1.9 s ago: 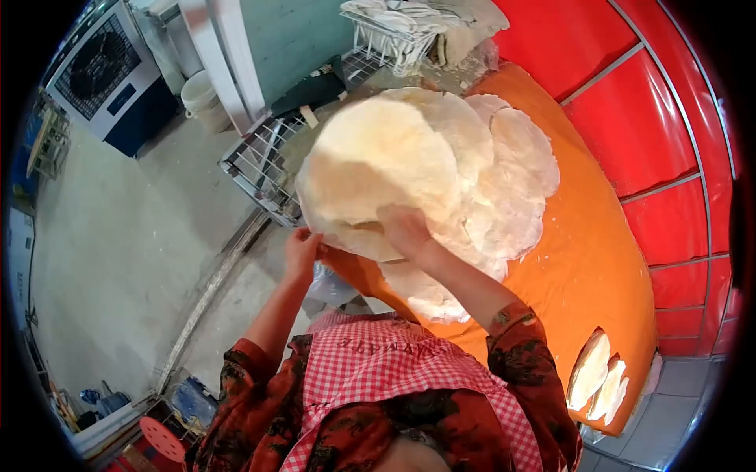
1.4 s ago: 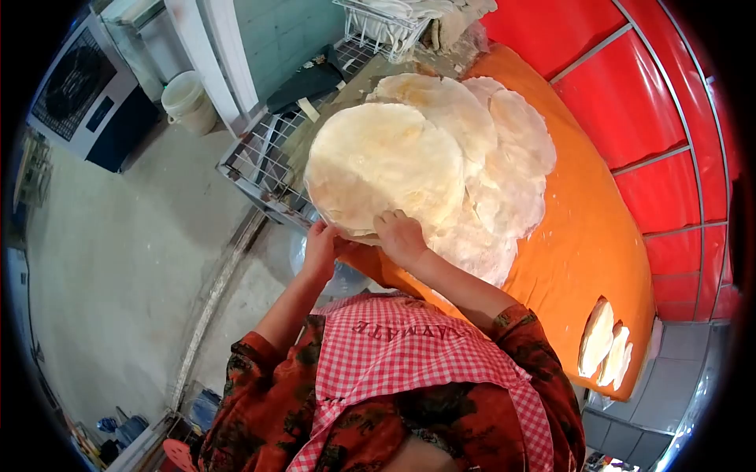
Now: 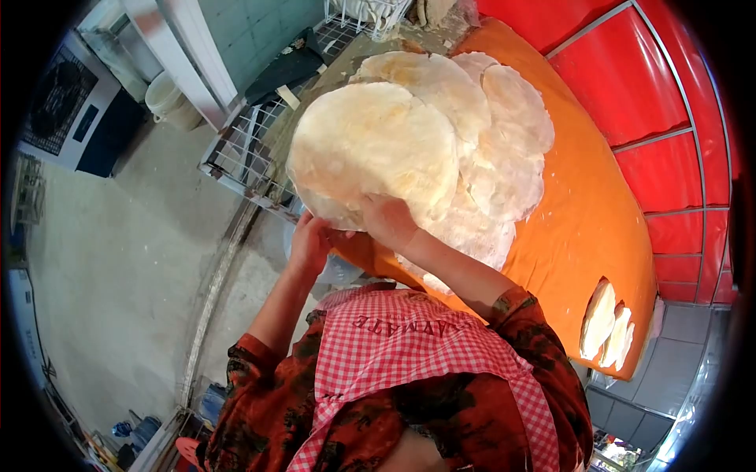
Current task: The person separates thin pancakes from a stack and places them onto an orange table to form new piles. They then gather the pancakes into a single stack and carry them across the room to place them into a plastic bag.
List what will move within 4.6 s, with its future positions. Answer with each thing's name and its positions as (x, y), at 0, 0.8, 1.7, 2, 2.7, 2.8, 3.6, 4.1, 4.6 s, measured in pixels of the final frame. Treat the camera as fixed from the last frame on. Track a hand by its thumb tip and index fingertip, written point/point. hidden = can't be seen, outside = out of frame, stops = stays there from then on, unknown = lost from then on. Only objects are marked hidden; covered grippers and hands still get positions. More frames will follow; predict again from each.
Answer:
stack of thin pancakes: (373, 153) (407, 74) (426, 89) (423, 90) (420, 86) (423, 87) (537, 74) (503, 170) (463, 207)
thin round pancake: (467, 245) (467, 245) (467, 245) (467, 245) (467, 245) (467, 245) (488, 226) (447, 232) hidden
left hand: (327, 220)/(331, 203) (341, 164)/(346, 159) (374, 130)/(377, 131) (372, 127)/(374, 128) (376, 119)/(386, 121) (386, 115)/(396, 116) (484, 203)/(460, 201) (408, 240)/(393, 216) (394, 239)/(393, 236)
right hand: (359, 215)/(363, 208) (438, 50)/(435, 53) (414, 126)/(410, 123) (417, 124)/(411, 116) (394, 132)/(396, 120) (396, 128)/(399, 127) (592, 148)/(582, 121) (516, 223)/(507, 213) (436, 261)/(442, 253)

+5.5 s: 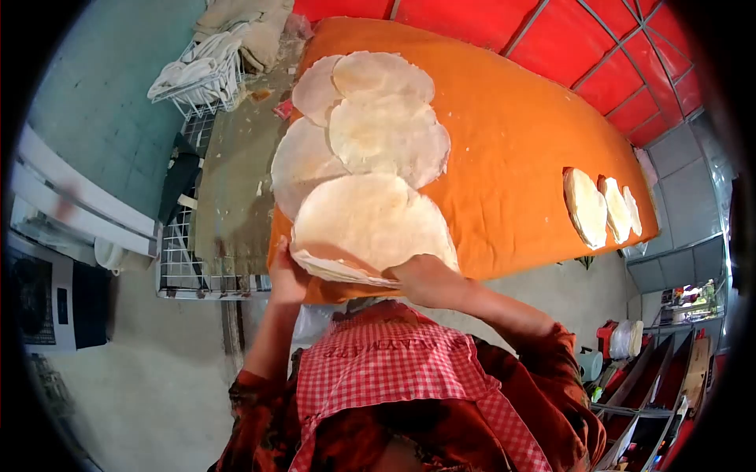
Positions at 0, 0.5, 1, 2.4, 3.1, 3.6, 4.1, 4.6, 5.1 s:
stack of thin pancakes: (372, 230) (457, 80) (394, 71) (395, 66) (390, 121) (388, 121) (389, 120) (408, 32) (350, 81)
thin round pancake: (387, 139) (387, 139) (387, 139) (380, 83) (378, 146) hidden hidden hidden hidden
thin round pancake: (317, 88) (317, 88) (317, 88) (317, 88) (317, 88) (317, 88) (317, 88) (348, 94) hidden
left hand: (281, 237)/(302, 229) (335, 122)/(357, 128) (356, 99)/(363, 105) (340, 157)/(332, 154) (346, 158)/(339, 157) (345, 151)/(347, 149) (350, 141)/(358, 139) (317, 120)/(318, 117) (318, 121)/(322, 120)
right hand: (404, 284)/(388, 277) (493, 41)/(480, 35) (397, 95)/(398, 98) (415, 85)/(406, 78) (397, 160)/(393, 160) (390, 162)/(387, 158) (373, 165)/(379, 147) (418, 18)/(414, 16) (351, 108)/(348, 108)

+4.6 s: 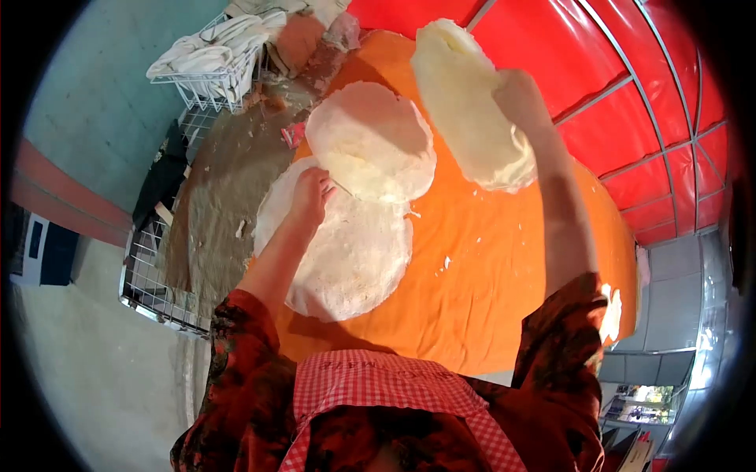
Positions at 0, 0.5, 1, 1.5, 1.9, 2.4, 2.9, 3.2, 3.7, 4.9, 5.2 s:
stack of thin pancakes: (470, 106) (379, 131) (377, 132) (380, 126) (344, 206) (331, 241) (339, 248) (336, 291) (336, 287) (337, 310) (347, 313)
thin round pancake: (337, 242) (337, 242) (337, 242) (337, 242) (308, 289) hidden hidden hidden hidden hidden hidden
left hand: (324, 171)/(327, 167) (326, 169)/(331, 168) (332, 168)/(336, 165) (286, 216)/(279, 205) (275, 289)/(254, 275) (272, 288)/(273, 284) (292, 293)/(288, 272) (293, 347)/(282, 321) (293, 343)/(283, 317) (288, 339)/(289, 319) (235, 325)/(259, 313)
right hand: (491, 94)/(486, 87) (368, 165)/(366, 162) (353, 180)/(359, 155) (372, 148)/(366, 141) (356, 274)/(353, 266) (315, 299)/(313, 292) (312, 309)/(313, 306) (358, 305)/(359, 284) (399, 248)/(409, 228) (373, 366)/(360, 353) (379, 352)/(369, 334)

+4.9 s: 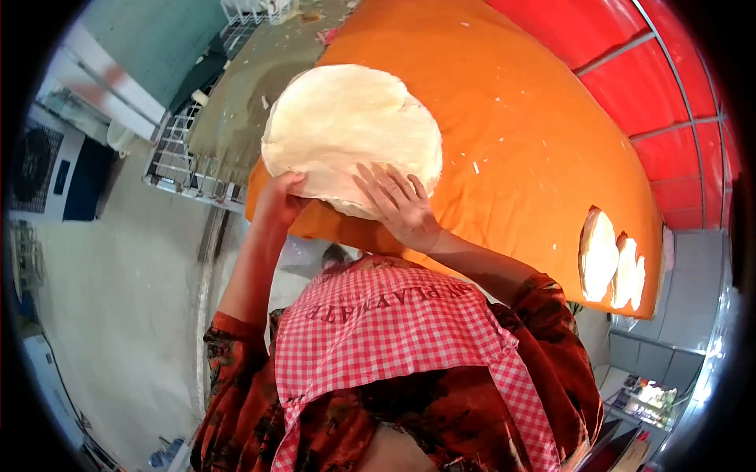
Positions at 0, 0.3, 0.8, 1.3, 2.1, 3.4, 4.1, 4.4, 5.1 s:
stack of thin pancakes: (352, 139) (359, 121) (411, 142) (413, 164) (416, 160) (431, 167) (430, 174) stops
left hand: (299, 173)/(304, 160) (251, 134)/(276, 128) (340, 160)/(345, 157) (360, 169)/(355, 163) (364, 161)/(357, 153) (352, 168)/(351, 165) (360, 141)/(345, 144) (374, 156)/(365, 151) (377, 173)/(360, 166)
right hand: (384, 209)/(369, 176) (387, 160)/(379, 138) (493, 134)/(480, 132) (493, 183)/(499, 185) (451, 259)/(455, 263) (497, 192)/(480, 194) (494, 190)/(488, 185) (490, 183)/(482, 181) (490, 182)/(485, 183)

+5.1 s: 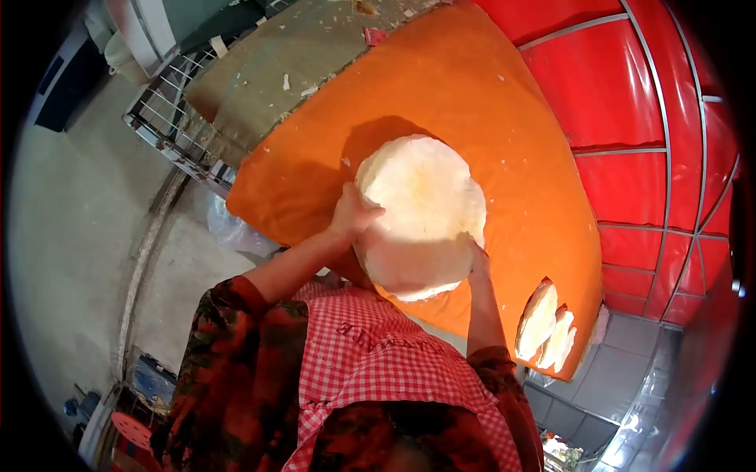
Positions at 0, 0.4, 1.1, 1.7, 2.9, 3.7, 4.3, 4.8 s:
stack of thin pancakes: (419, 216) (418, 216) (414, 209) (414, 209) (415, 209) (432, 213) (432, 227) (427, 231)
left hand: (381, 207)/(363, 190) (357, 186)/(365, 190) (374, 202)/(380, 184) (375, 199)/(380, 178) (371, 199)/(376, 188) (382, 202)/(382, 196) (365, 218)/(372, 202) (361, 219)/(367, 198)
right hand: (471, 239)/(465, 237) (467, 239)/(480, 243) (366, 229)/(393, 191) (370, 225)/(391, 187) (363, 219)/(381, 180) (375, 251)/(394, 220) (464, 288)/(449, 282) (462, 258)/(453, 253)

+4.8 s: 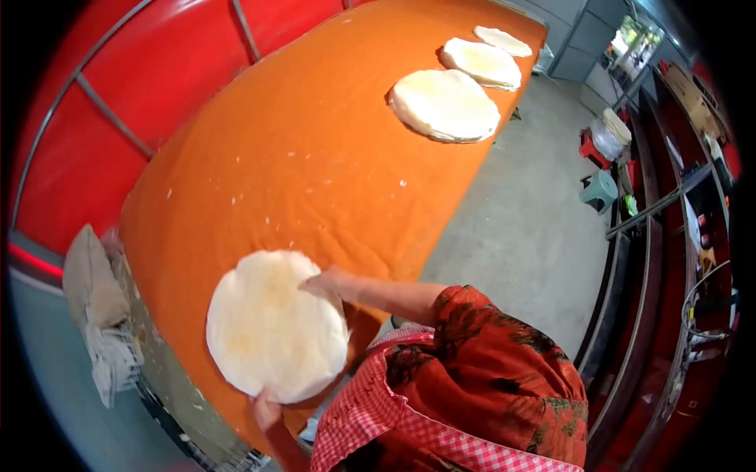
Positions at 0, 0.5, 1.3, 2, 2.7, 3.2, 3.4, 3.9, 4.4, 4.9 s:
stack of thin pancakes: (278, 326) (286, 316) (437, 125) (452, 97) (450, 99) (453, 97) (451, 98) (454, 94) (455, 93) (517, 60)
left hand: (266, 389)/(255, 374) (270, 382)/(258, 365) (398, 167)/(368, 151) (422, 114)/(415, 113) (408, 116)/(399, 120) (413, 108)/(410, 115) (411, 106)/(408, 111) (412, 101)/(409, 107) (412, 105)/(403, 108) (485, 53)/(474, 54)
right hand: (304, 286)/(307, 285) (314, 281)/(306, 270) (479, 115)/(473, 107) (484, 93)/(480, 91) (479, 80)/(483, 88) (479, 78)/(475, 85) (478, 81)/(474, 86) (479, 76)/(473, 81) (482, 76)/(475, 75) (542, 58)/(536, 55)

